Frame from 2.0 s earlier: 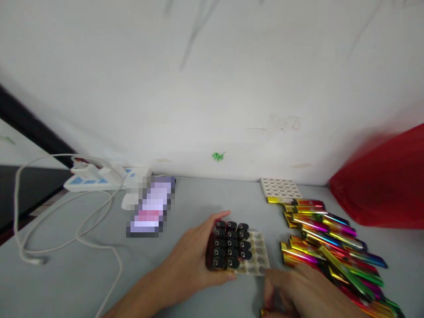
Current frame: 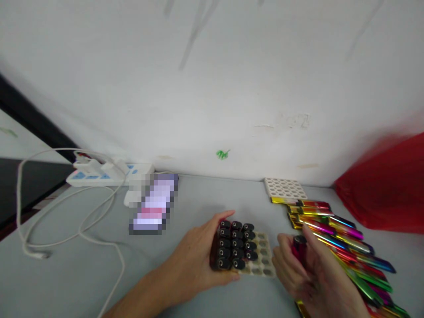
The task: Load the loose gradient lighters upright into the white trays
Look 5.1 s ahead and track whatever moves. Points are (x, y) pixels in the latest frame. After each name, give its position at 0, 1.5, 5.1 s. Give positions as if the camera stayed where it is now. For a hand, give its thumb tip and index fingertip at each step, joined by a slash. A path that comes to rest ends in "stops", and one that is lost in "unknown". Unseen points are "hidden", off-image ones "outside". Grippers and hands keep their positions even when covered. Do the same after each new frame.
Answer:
magenta gradient lighter: (299, 253) hidden (252, 267)

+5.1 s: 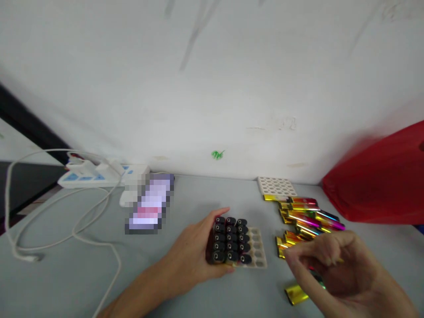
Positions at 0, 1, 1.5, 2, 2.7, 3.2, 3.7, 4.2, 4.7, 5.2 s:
white lighter tray: (240, 247) (240, 248) (240, 248) (239, 246) (239, 246) (238, 247) (238, 248) (237, 247) (235, 238) (231, 238)
magenta gradient lighter: (245, 259) (245, 259) (245, 259) (245, 259) (245, 259) (245, 259) (245, 259) (242, 258) (230, 240) (219, 231)
gold gradient lighter: (276, 198) (276, 198) (276, 198) (276, 198) (271, 204) (272, 207) (273, 224) (283, 233) hidden hidden
left hand: (232, 274)/(232, 212) (234, 273)/(232, 213) (233, 272)/(232, 213) (233, 272)/(231, 212) (232, 272)/(232, 213) (232, 273)/(232, 213) (229, 271)/(231, 213) (230, 271)/(230, 209) (218, 244)/(208, 191) (215, 239)/(215, 196)
right hand: (290, 260)/(323, 265) (260, 221)/(271, 224) (273, 214)/(279, 206) (290, 195)/(278, 194) (273, 201)/(267, 201) (277, 198)/(274, 199) (275, 209)/(255, 216) (282, 210)/(287, 253) (256, 230)/(255, 242) unknown

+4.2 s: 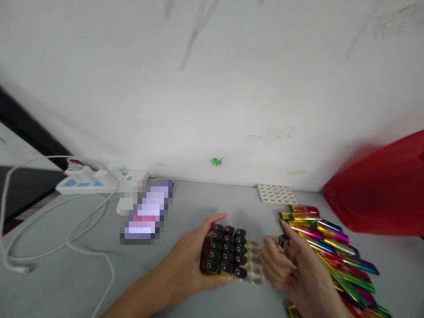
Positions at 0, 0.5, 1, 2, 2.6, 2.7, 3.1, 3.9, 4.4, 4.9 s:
white lighter tray: (236, 260) (234, 249) (229, 249) (234, 264) (235, 272) (235, 274) (235, 274) (235, 270) stops
magenta gradient lighter: (240, 272) (228, 252) (218, 241) (223, 263) (223, 279) (225, 287) (224, 286) (236, 285) (242, 274) (242, 274)
gold gradient lighter: (284, 246) hidden hidden (286, 245) (281, 249) (282, 249) (280, 245) (253, 247) (253, 247) (253, 240)
left hand: (228, 286)/(230, 218) (217, 255)/(207, 198) (214, 250)/(214, 204) (219, 274)/(220, 209) (220, 290)/(228, 215) (223, 296)/(229, 217) (228, 303)/(229, 216) (217, 286)/(230, 221) stops
right hand: (282, 222)/(288, 267) (256, 241)/(255, 254) unknown

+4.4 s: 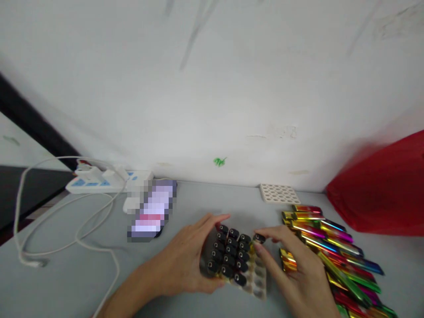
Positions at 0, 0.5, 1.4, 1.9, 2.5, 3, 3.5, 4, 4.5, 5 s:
white lighter tray: (238, 266) (238, 266) (239, 265) (239, 264) (238, 264) (239, 256) (237, 249) stops
gold gradient lighter: (256, 242) (252, 225) stops
magenta-gold gradient lighter: hidden hidden (278, 220) (285, 224) (296, 231) (284, 236) (291, 247) stops
left hand: (222, 284)/(234, 220) (220, 285)/(233, 219) (224, 288)/(231, 218) (223, 286)/(231, 220) (224, 287)/(231, 220) (222, 280)/(229, 218) (222, 271)/(226, 212) (223, 272)/(226, 212) (223, 276)/(228, 215) (226, 277)/(226, 211)
right hand: (260, 246)/(256, 238) (295, 227)/(302, 221) (282, 218)/(273, 215) (278, 225)/(277, 251) (307, 213)/(287, 233) (290, 218)/(276, 245) (295, 222)/(299, 267) (284, 231)/(293, 269) stops

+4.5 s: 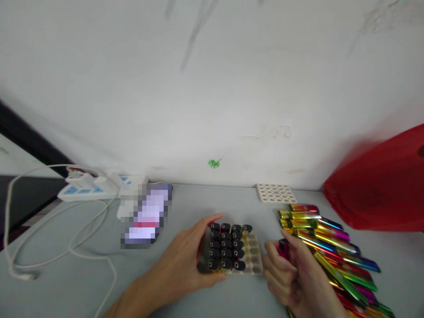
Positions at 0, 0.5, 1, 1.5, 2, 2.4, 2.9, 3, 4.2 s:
magenta-gold gradient lighter: (284, 250) (287, 251) (276, 250) (251, 246) (251, 244) (247, 238) stops
purple-gold gradient lighter: hidden hidden hidden hidden hidden hidden (281, 250) (278, 246) (288, 238)
right hand: (280, 231)/(287, 271) (278, 233)/(290, 270) (272, 232)/(264, 248) (255, 256)/(245, 242) (257, 255)/(245, 240) (280, 252)/(275, 244) (269, 252)/(274, 252) (267, 246)/(271, 246) (289, 243)/(276, 243)

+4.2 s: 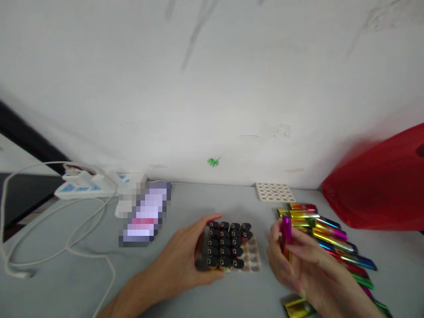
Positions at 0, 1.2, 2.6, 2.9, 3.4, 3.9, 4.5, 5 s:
purple-gold gradient lighter: (287, 237) (284, 238) (290, 246) (289, 245) (272, 256) (249, 253) (247, 243) (247, 243)
right hand: (288, 241)/(275, 241) (283, 222)/(272, 241) (284, 229)/(297, 267) (283, 226)/(292, 264) (270, 246)/(262, 249) (253, 260)/(245, 253) (277, 264)/(275, 259) (267, 263)/(276, 264)

